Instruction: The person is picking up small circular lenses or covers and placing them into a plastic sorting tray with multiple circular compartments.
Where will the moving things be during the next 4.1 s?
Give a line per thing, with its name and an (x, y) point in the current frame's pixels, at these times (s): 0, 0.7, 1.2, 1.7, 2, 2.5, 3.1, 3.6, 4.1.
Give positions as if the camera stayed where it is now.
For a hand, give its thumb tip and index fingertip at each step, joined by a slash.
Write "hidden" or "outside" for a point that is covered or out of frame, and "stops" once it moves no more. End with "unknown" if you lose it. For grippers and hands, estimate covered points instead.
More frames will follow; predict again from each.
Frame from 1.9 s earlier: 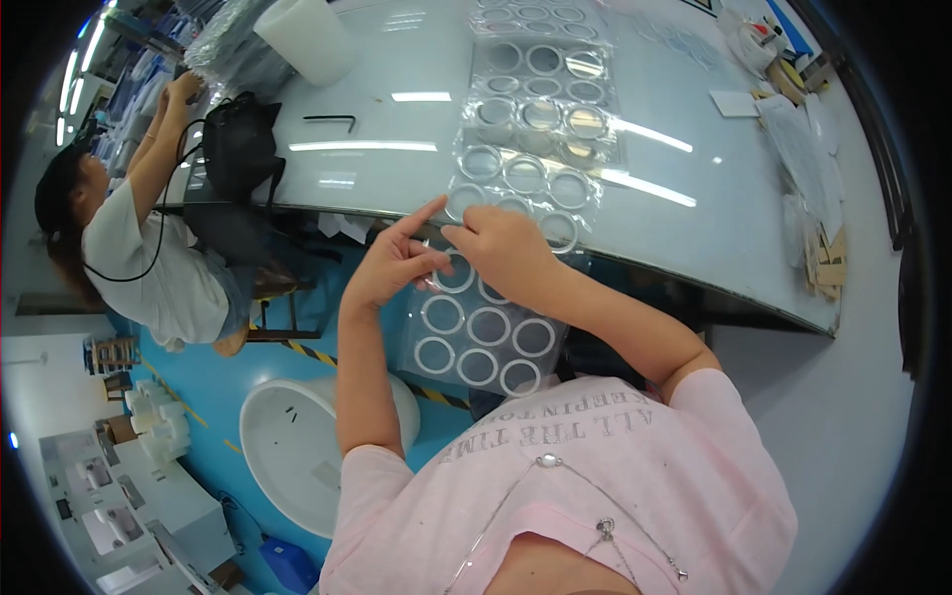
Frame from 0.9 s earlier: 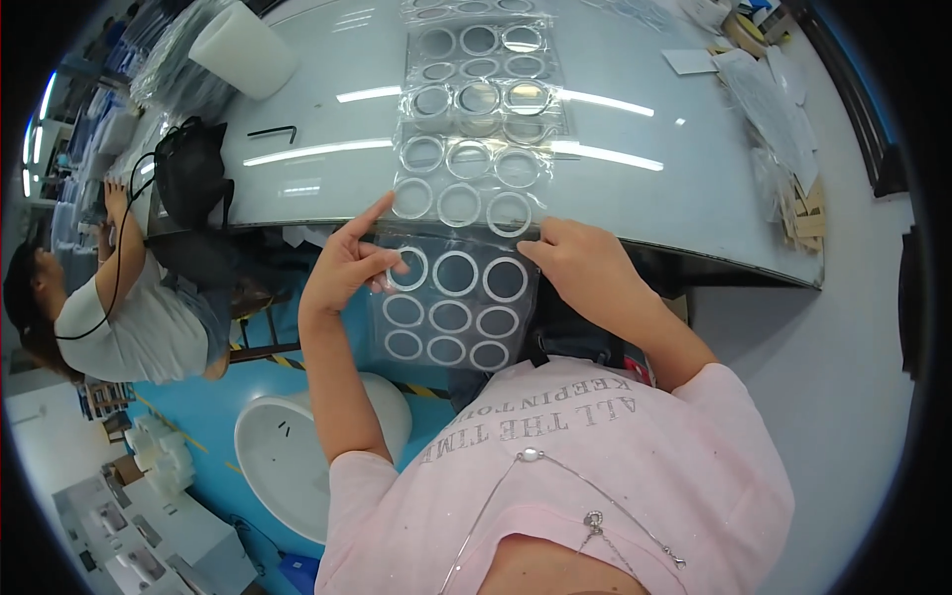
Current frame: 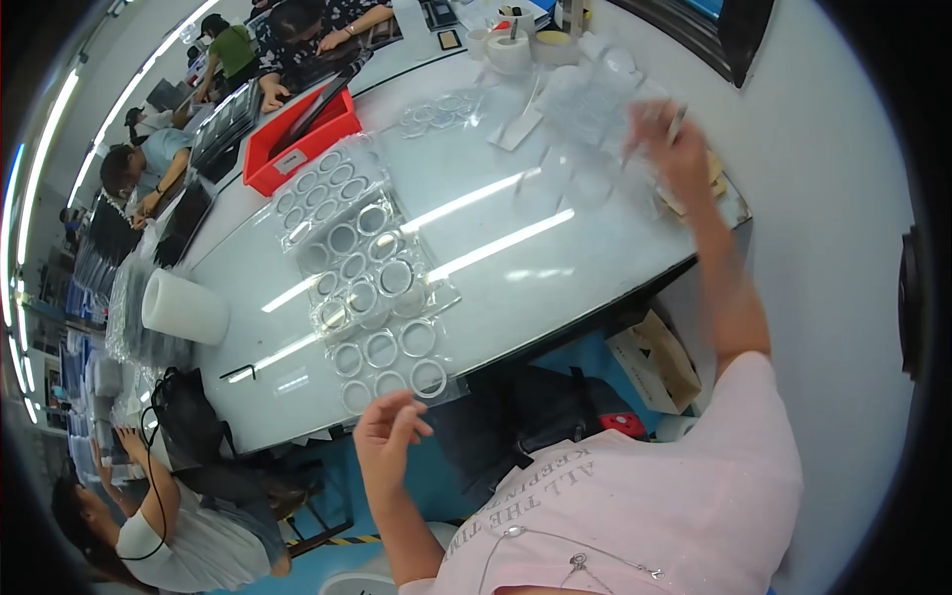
long clear plastic strip of white rings: (369, 305) (385, 318) (403, 359) (420, 363) (420, 365) (418, 350) stops
small metal craft knife: (677, 122) (494, 323) (493, 397) (512, 382) (516, 355) (389, 414) (372, 420) (383, 415) (423, 405)
clear plastic sheet of nine rings: (583, 149) (608, 114) stops
left hand: (411, 411)/(407, 391) (410, 408)/(436, 404) (356, 439)/(344, 405) (378, 419)/(350, 387) (394, 435)/(370, 397) stops
right hand: (640, 118)/(628, 114) (496, 346)/(487, 329) (479, 428)/(481, 424) (490, 405)/(500, 406) (497, 381)/(519, 370) (423, 415)/(401, 413) (402, 423)/(385, 419) (415, 417)/(396, 414) (453, 408)/(436, 403)

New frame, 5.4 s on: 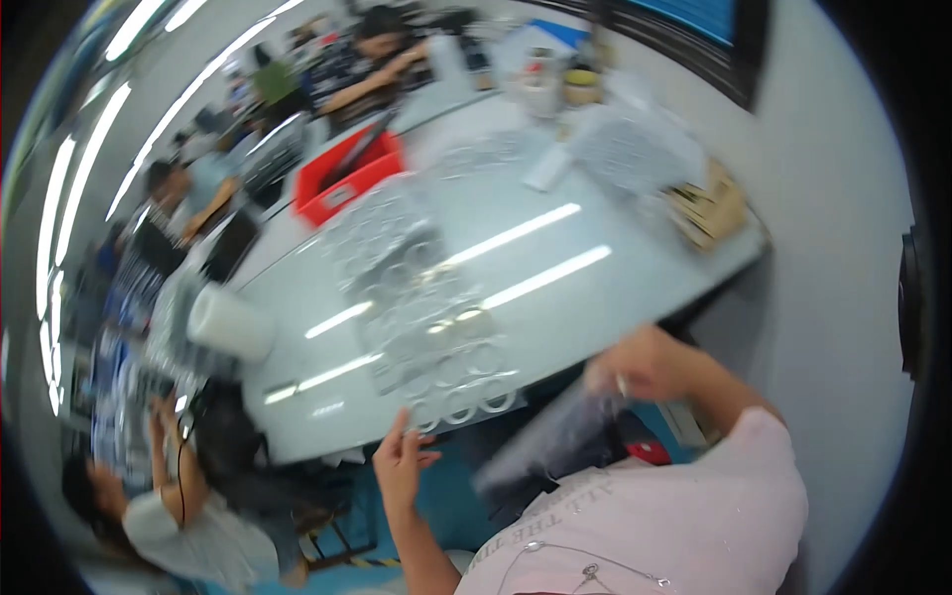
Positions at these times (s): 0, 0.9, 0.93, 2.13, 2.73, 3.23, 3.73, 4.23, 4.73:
long clear plastic strip of white rings: (431, 327) (433, 339) (435, 335) (442, 339) (444, 337) (455, 345) (452, 346) (450, 341) (445, 335)
small metal craft knife: (620, 384) (586, 223) (578, 244) (532, 274) (534, 271) (488, 275) (493, 280) (496, 278) (501, 282)
clear plastic sheet of nine rings: (553, 431) (629, 152) stops
left hand: (417, 430)/(407, 409) (428, 430)/(416, 408) (427, 430)/(416, 408) (196, 203)/(167, 206) (460, 430)/(459, 382) (458, 446)/(460, 411) (414, 380)/(371, 359) (411, 376)/(403, 363) (412, 379)/(415, 372)
right hand: (617, 379)/(601, 383) (591, 208)/(591, 203) (583, 242)/(582, 234) (526, 288)/(534, 287) (528, 282)/(537, 283) (478, 297)/(480, 291) (488, 298)/(487, 295) (486, 299)/(487, 294) (486, 304)/(493, 302)

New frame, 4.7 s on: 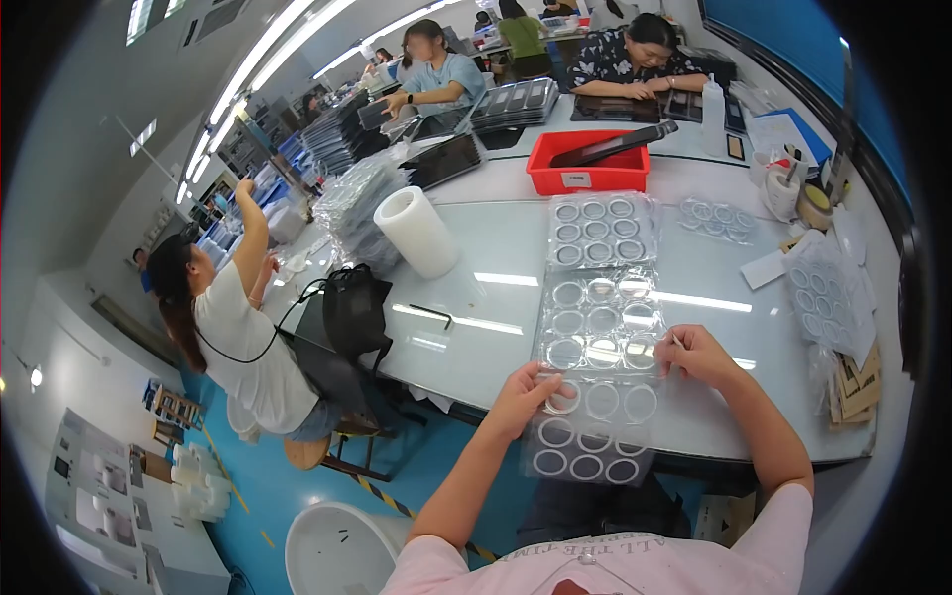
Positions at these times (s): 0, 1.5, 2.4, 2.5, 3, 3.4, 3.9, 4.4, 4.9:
long clear plastic strip of white rings: (601, 357) (596, 342) (593, 354) (592, 368) (586, 372) (591, 378) (588, 372) (585, 366) (615, 274)
small metal craft knife: (678, 344) (674, 354) (663, 350) (666, 354) (658, 365) (660, 376) (652, 377) (591, 242) (578, 305)
clear plastic sheet of nine rings: hidden hidden hidden hidden (568, 465) (564, 471) (566, 467) (564, 463) (539, 467)
left hand: (558, 379)/(562, 374) (546, 388)/(550, 388) (546, 400)/(548, 398) (540, 406)/(542, 400) (534, 430)/(530, 397) stops
right hand: (657, 355)/(661, 356) (654, 365)/(658, 373) (654, 358)/(653, 355) (653, 374)/(654, 365) (645, 379)/(660, 381) (648, 390)/(673, 387) (642, 388)/(667, 384) (585, 259)/(596, 259) (362, 78)/(364, 80)

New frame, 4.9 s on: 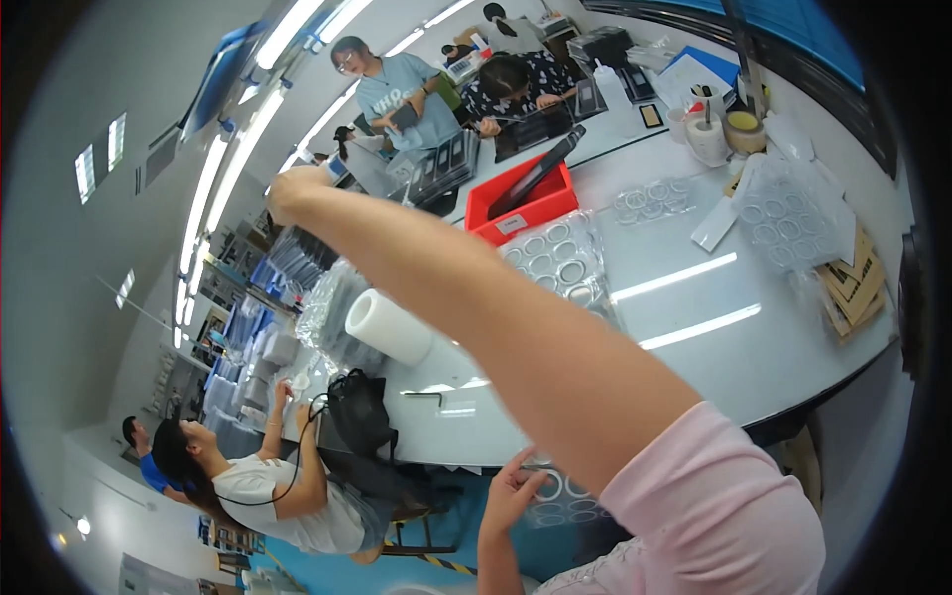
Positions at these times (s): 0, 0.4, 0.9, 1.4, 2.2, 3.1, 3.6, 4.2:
long clear plastic strip of white rings: (577, 297) (570, 371) (578, 404) (577, 402) (578, 404) (577, 406) (576, 405) (571, 376)
small metal craft knife: (535, 349) (538, 403) (604, 408) (429, 299) (585, 452) (528, 465) (553, 466) (672, 454)
clear plastic sheet of nine rings: (562, 498) (583, 491) (588, 490) (583, 492) (595, 491) (594, 500) (590, 502) (580, 494)
right hand: (289, 212)/(293, 212) (558, 410)/(571, 401) (623, 412)/(620, 420) (448, 304)/(454, 293) (603, 458)/(594, 447) (551, 474)/(539, 465) (575, 477)/(570, 469) (682, 454)/(683, 449)

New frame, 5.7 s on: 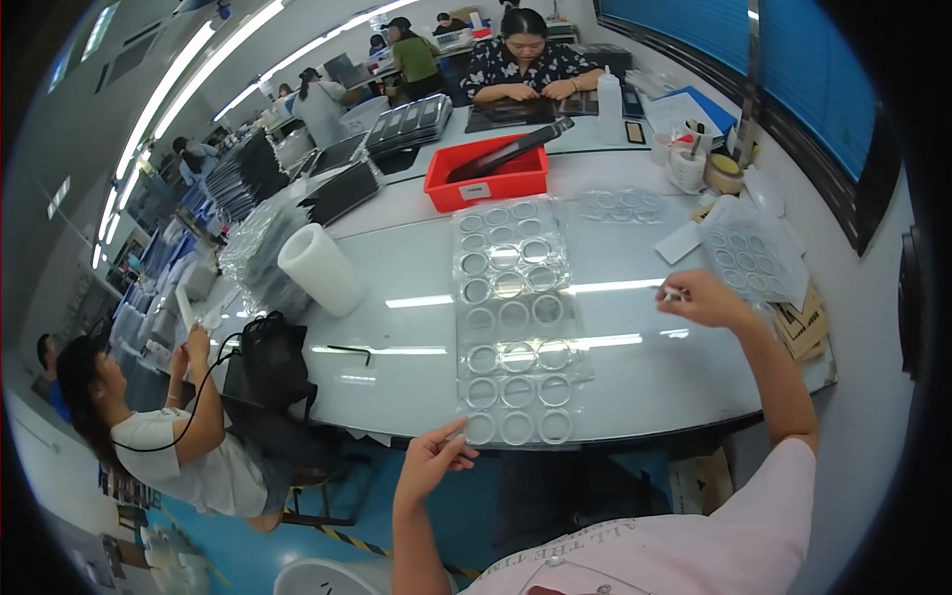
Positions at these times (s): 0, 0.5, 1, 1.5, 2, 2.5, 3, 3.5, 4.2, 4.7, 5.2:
long clear plastic strip of white rings: (515, 342) (512, 343) (520, 344) (523, 346) (523, 345) (514, 347) (518, 398) (514, 400) (519, 395) (521, 389) (524, 389)
small metal craft knife: (672, 292) (693, 277) (614, 351) (603, 355) (603, 362) (603, 360) (595, 391) (596, 418) (537, 434) (460, 445) (515, 450)
clear plastic sheet of nine rings: hidden hidden hidden hidden hidden hidden hidden (513, 479) (508, 495) stops
left hand: (461, 440)/(466, 420) (461, 438)/(466, 419) (467, 426)/(477, 410) (463, 431)/(477, 418) (470, 436)/(476, 418) (461, 441)/(462, 419) (460, 459)/(454, 418) (470, 449)/(456, 410) (468, 466)/(463, 427) stops
right hand: (665, 303)/(670, 297) (690, 291)/(702, 285) (605, 367)/(603, 365) (591, 376)/(588, 377) (591, 381)/(588, 384) (587, 378)/(591, 383) (577, 417)/(583, 420) (576, 441)/(580, 449) (552, 450)/(552, 439) (491, 456)/(472, 447) (544, 465)/(527, 453)

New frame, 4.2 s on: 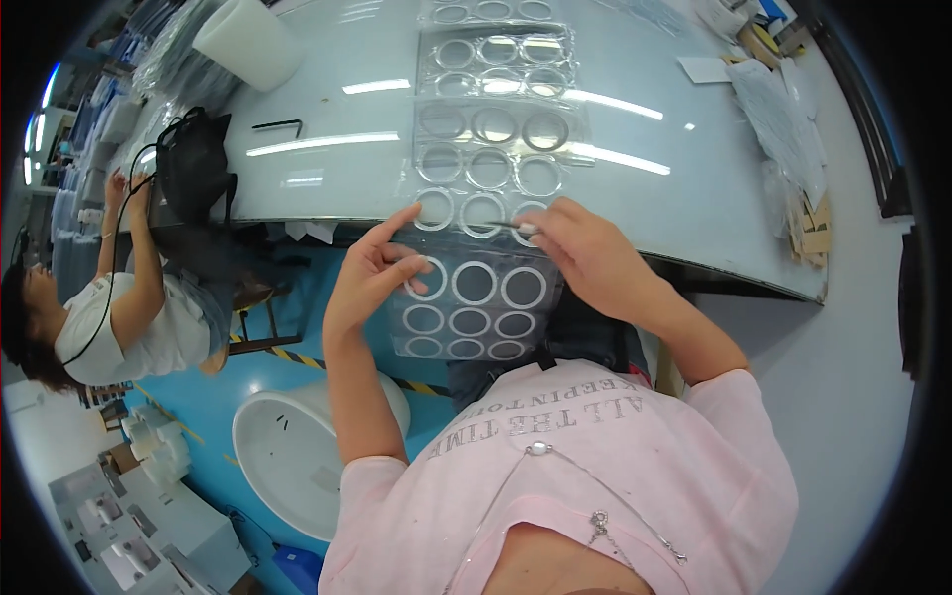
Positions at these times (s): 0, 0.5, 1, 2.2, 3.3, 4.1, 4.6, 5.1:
long clear plastic strip of white rings: (486, 178) (490, 171) (493, 172) (485, 116) (482, 203) (476, 173) stops
small metal craft knife: (513, 226) (409, 235) (481, 246) (798, 108) (602, 287) (423, 236) (395, 242) (449, 247)
clear plastic sheet of nine rings: (472, 308) (462, 309) (469, 308) (765, 107) (777, 127) stops
left hand: (419, 264)/(414, 212) (421, 262)/(410, 208) (422, 263)/(413, 209) (492, 272)/(499, 266) (395, 201)/(387, 162) (411, 260)/(401, 206) stops
right hand: (532, 252)/(533, 237) (450, 252)/(425, 237) (517, 270)/(497, 252) (789, 117)/(795, 121) (568, 309)/(575, 307) (458, 252)/(440, 237) (432, 256)/(415, 247) (487, 259)/(463, 244)

